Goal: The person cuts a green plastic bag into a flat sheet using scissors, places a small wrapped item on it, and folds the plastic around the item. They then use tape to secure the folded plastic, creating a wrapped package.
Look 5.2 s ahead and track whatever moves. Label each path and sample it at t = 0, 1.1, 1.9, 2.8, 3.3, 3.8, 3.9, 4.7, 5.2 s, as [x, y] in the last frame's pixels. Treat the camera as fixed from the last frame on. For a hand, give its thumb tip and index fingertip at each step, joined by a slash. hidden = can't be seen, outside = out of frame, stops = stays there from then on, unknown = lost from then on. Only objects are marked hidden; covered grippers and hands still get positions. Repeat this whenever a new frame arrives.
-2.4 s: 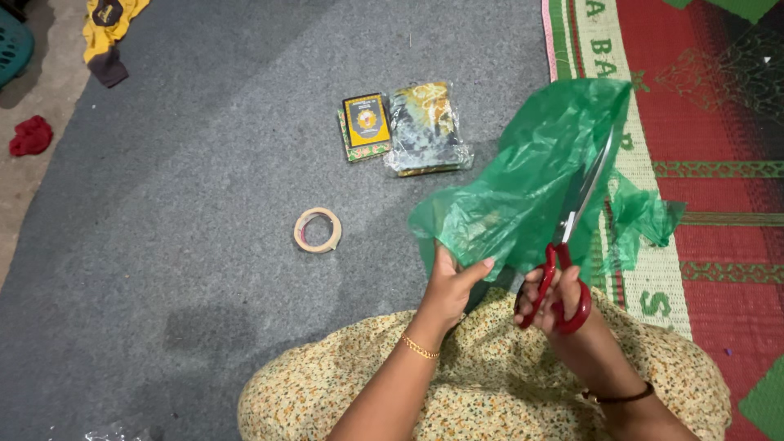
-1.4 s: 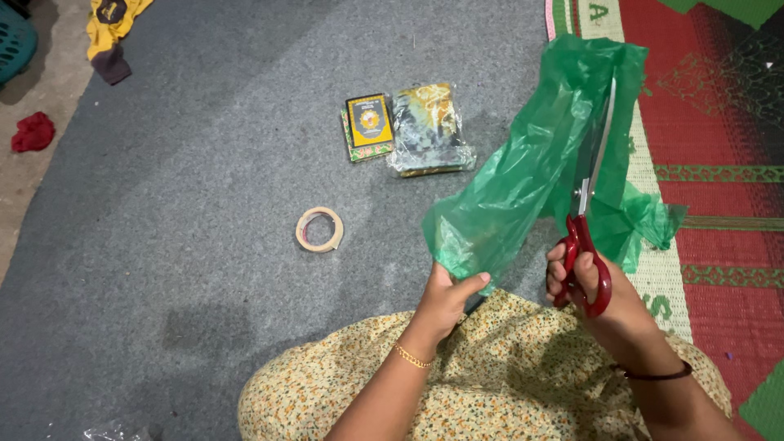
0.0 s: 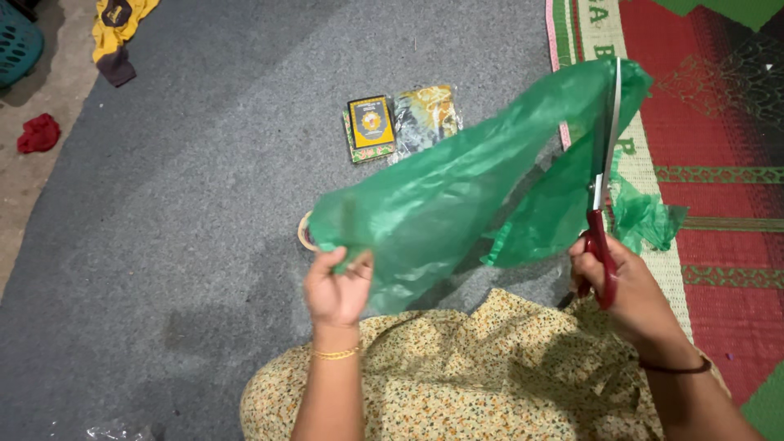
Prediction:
green plastic bag sheet: [472, 184] [253, 218] [269, 219] [385, 179] [363, 189] [299, 96] [323, 98] [307, 158] [423, 229]
red-handled scissors: [598, 200] [473, 223] [473, 242] [525, 186] [517, 204] [532, 217] [547, 203] [560, 88] [551, 198]
left hand: [346, 251]/[337, 215] [49, 350]/[48, 308] [104, 229]/[92, 240] [231, 214]/[181, 203] [174, 222]/[131, 212] outside [142, 80]/[79, 55] [126, 190]/[72, 133] [232, 333]/[248, 321]
right hand: [574, 254]/[568, 254] [468, 289]/[481, 266] [450, 302]/[466, 279] [526, 213]/[517, 230] [518, 232]/[515, 251] [529, 264]/[532, 256] [531, 242]/[538, 243] [507, 128]/[536, 122] [549, 244]/[557, 227]

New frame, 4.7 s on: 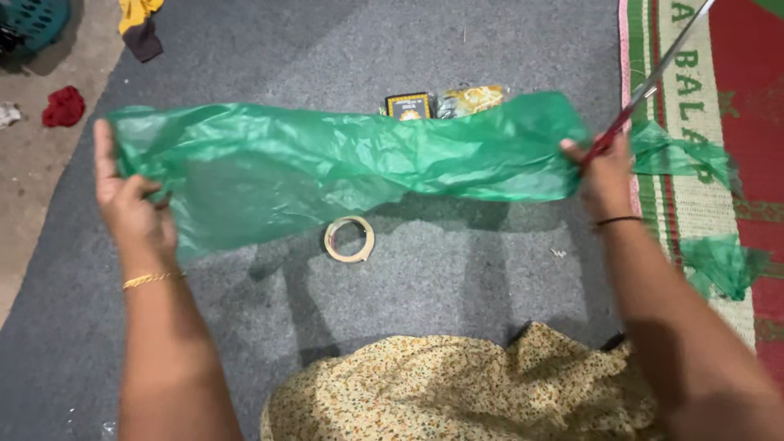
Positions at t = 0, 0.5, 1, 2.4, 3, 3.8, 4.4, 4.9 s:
green plastic bag sheet: [343, 159] [452, 238] [463, 238] [446, 234] [462, 258] [399, 215] [390, 220] [372, 223]
red-handled scissors: [631, 108] [597, 222] [627, 228] [622, 227] stops
roll of masking tape: [349, 239] [349, 239] [340, 234] [641, 254] [664, 273] stops
left hand: [160, 187]/[109, 124] [252, 329]/[267, 317] [336, 240]/[327, 235] [322, 220]/[307, 221] [372, 264]/[381, 269] [359, 257]/[333, 231] [380, 262]/[363, 220] [466, 258]/[461, 242]
right hand: [562, 146]/[596, 142] [589, 270]/[600, 252] [608, 267]/[635, 264] [663, 239]/[672, 254] [550, 249]/[572, 222] [530, 262]/[531, 259] [551, 243]/[525, 243] [592, 265]/[606, 247]

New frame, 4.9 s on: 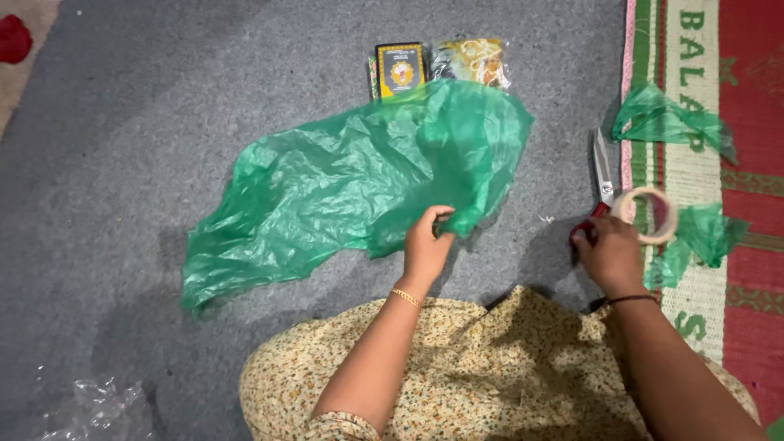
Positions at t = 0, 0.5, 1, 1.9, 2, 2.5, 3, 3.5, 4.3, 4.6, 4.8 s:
green plastic bag sheet: [361, 190] [364, 191] [359, 189] [364, 186] [364, 185] [363, 188] [376, 191] [352, 194] [333, 212] [345, 212] [347, 211]
red-handled scissors: [606, 196] [609, 212] [519, 264] [498, 264] [498, 264] [521, 253] [578, 204] [523, 200] [569, 182] [563, 170] [568, 171]
left hand: [453, 227]/[449, 211] [449, 230]/[439, 215] [435, 211]/[427, 180] [462, 234]/[414, 182] [464, 235]/[415, 183] [451, 232]/[413, 181] [415, 228]/[388, 195] [372, 240]/[337, 200] [474, 254]/[459, 203] [478, 235]/[456, 189] [448, 231]/[425, 192]
right hand: [577, 238]/[591, 221] [579, 252]/[606, 255] [502, 314]/[527, 307] [486, 313]/[515, 296] [488, 314]/[509, 302] [511, 297]/[519, 296] [542, 233]/[555, 235] [500, 244]/[514, 235] [563, 220]/[586, 208] [564, 206]/[581, 195] [526, 172]/[539, 161]

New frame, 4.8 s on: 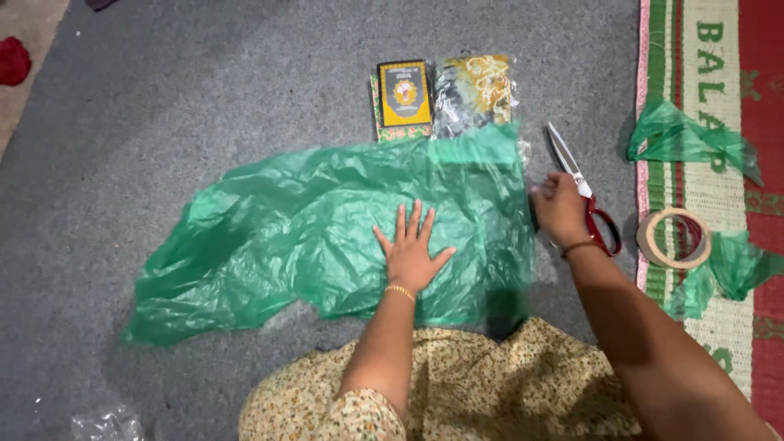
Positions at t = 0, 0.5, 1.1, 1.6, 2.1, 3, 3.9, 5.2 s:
patterned item in clear wrap: [475, 103] [475, 103] [480, 93] [641, 70] [485, 224] [476, 216] [479, 218] [448, 186]
left hand: [454, 250]/[431, 210] [455, 257]/[431, 215] [460, 273]/[454, 229] [478, 278]/[459, 227] [454, 291]/[424, 239] [428, 293]/[391, 231] [461, 291]/[453, 252] [445, 243]/[437, 226]
right hand: [536, 187]/[549, 176] [520, 135]/[509, 144] [532, 121]/[533, 116] [708, 77]/[719, 80] [534, 249]/[532, 249] [578, 239]/[603, 234] [514, 241]/[510, 216] [459, 227]/[462, 205]

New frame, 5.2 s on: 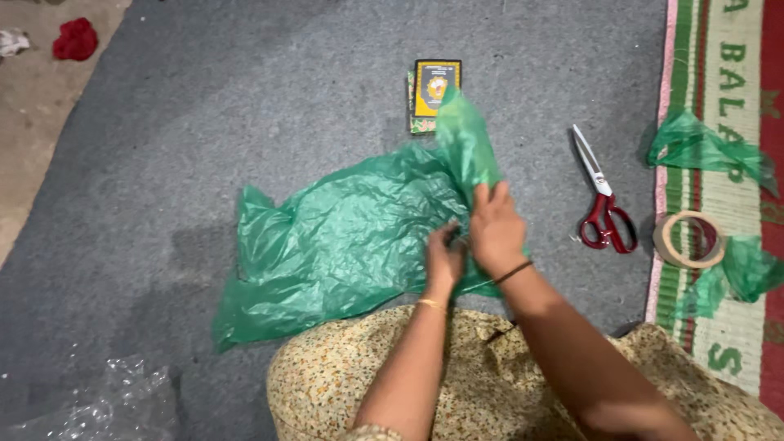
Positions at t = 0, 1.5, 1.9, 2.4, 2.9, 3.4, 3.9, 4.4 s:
green plastic bag sheet: [374, 233] [382, 233] [381, 228] [424, 214] [430, 213] stops
red-handled scissors: [603, 187] [603, 187] [603, 187] [609, 214] [614, 237] [618, 258] [516, 308] [474, 318]
patterned item in clear wrap: [472, 178] [469, 212] [485, 198] [556, 189] stops
left hand: [464, 235]/[457, 218] [422, 254]/[430, 238] [437, 260]/[433, 238] [438, 265]/[429, 239] [437, 265]/[430, 238] [444, 269]/[431, 235] [441, 283]/[445, 256] [440, 272]/[441, 265]
right hand: [480, 218]/[484, 197] [436, 278]/[439, 248] [456, 240]/[463, 218] [616, 197]/[617, 194] [618, 246]/[636, 246] [602, 264]/[602, 272] [532, 333]/[516, 347] [484, 333]/[485, 363]

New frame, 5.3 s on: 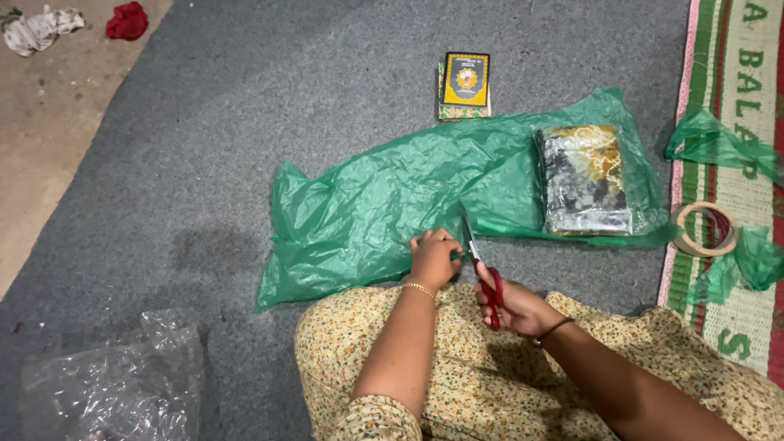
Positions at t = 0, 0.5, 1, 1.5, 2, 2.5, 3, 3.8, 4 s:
green plastic bag sheet: [459, 196] [457, 197] [458, 191] [531, 191] [531, 191] [531, 191] [526, 193] [517, 193] [510, 193]
red-handled scissors: [475, 255] [463, 207] [454, 145] [580, 100] [682, 212] [682, 215] [669, 206] stops
patterned item in clear wrap: [584, 180] [584, 180] [584, 180] [584, 180] [584, 180] [584, 180] [576, 184] [510, 190] [501, 189]
green plastic piece: hidden hidden hidden [353, 200] [369, 208] stops
left hand: [458, 265]/[459, 254] [457, 263]/[457, 258] [456, 277]/[458, 271] [445, 248]/[436, 220] [488, 262]/[492, 236] [468, 257]/[454, 233] [474, 262]/[455, 239] [426, 237]/[422, 238] [423, 242]/[416, 234]
right hand: [481, 263]/[477, 291] [471, 220]/[469, 247] [461, 160]/[458, 188] [561, 148]/[565, 165] [641, 251]/[664, 252] [636, 265]/[663, 248] [575, 227]/[615, 221] [534, 217]/[547, 204] [531, 218]/[546, 203]

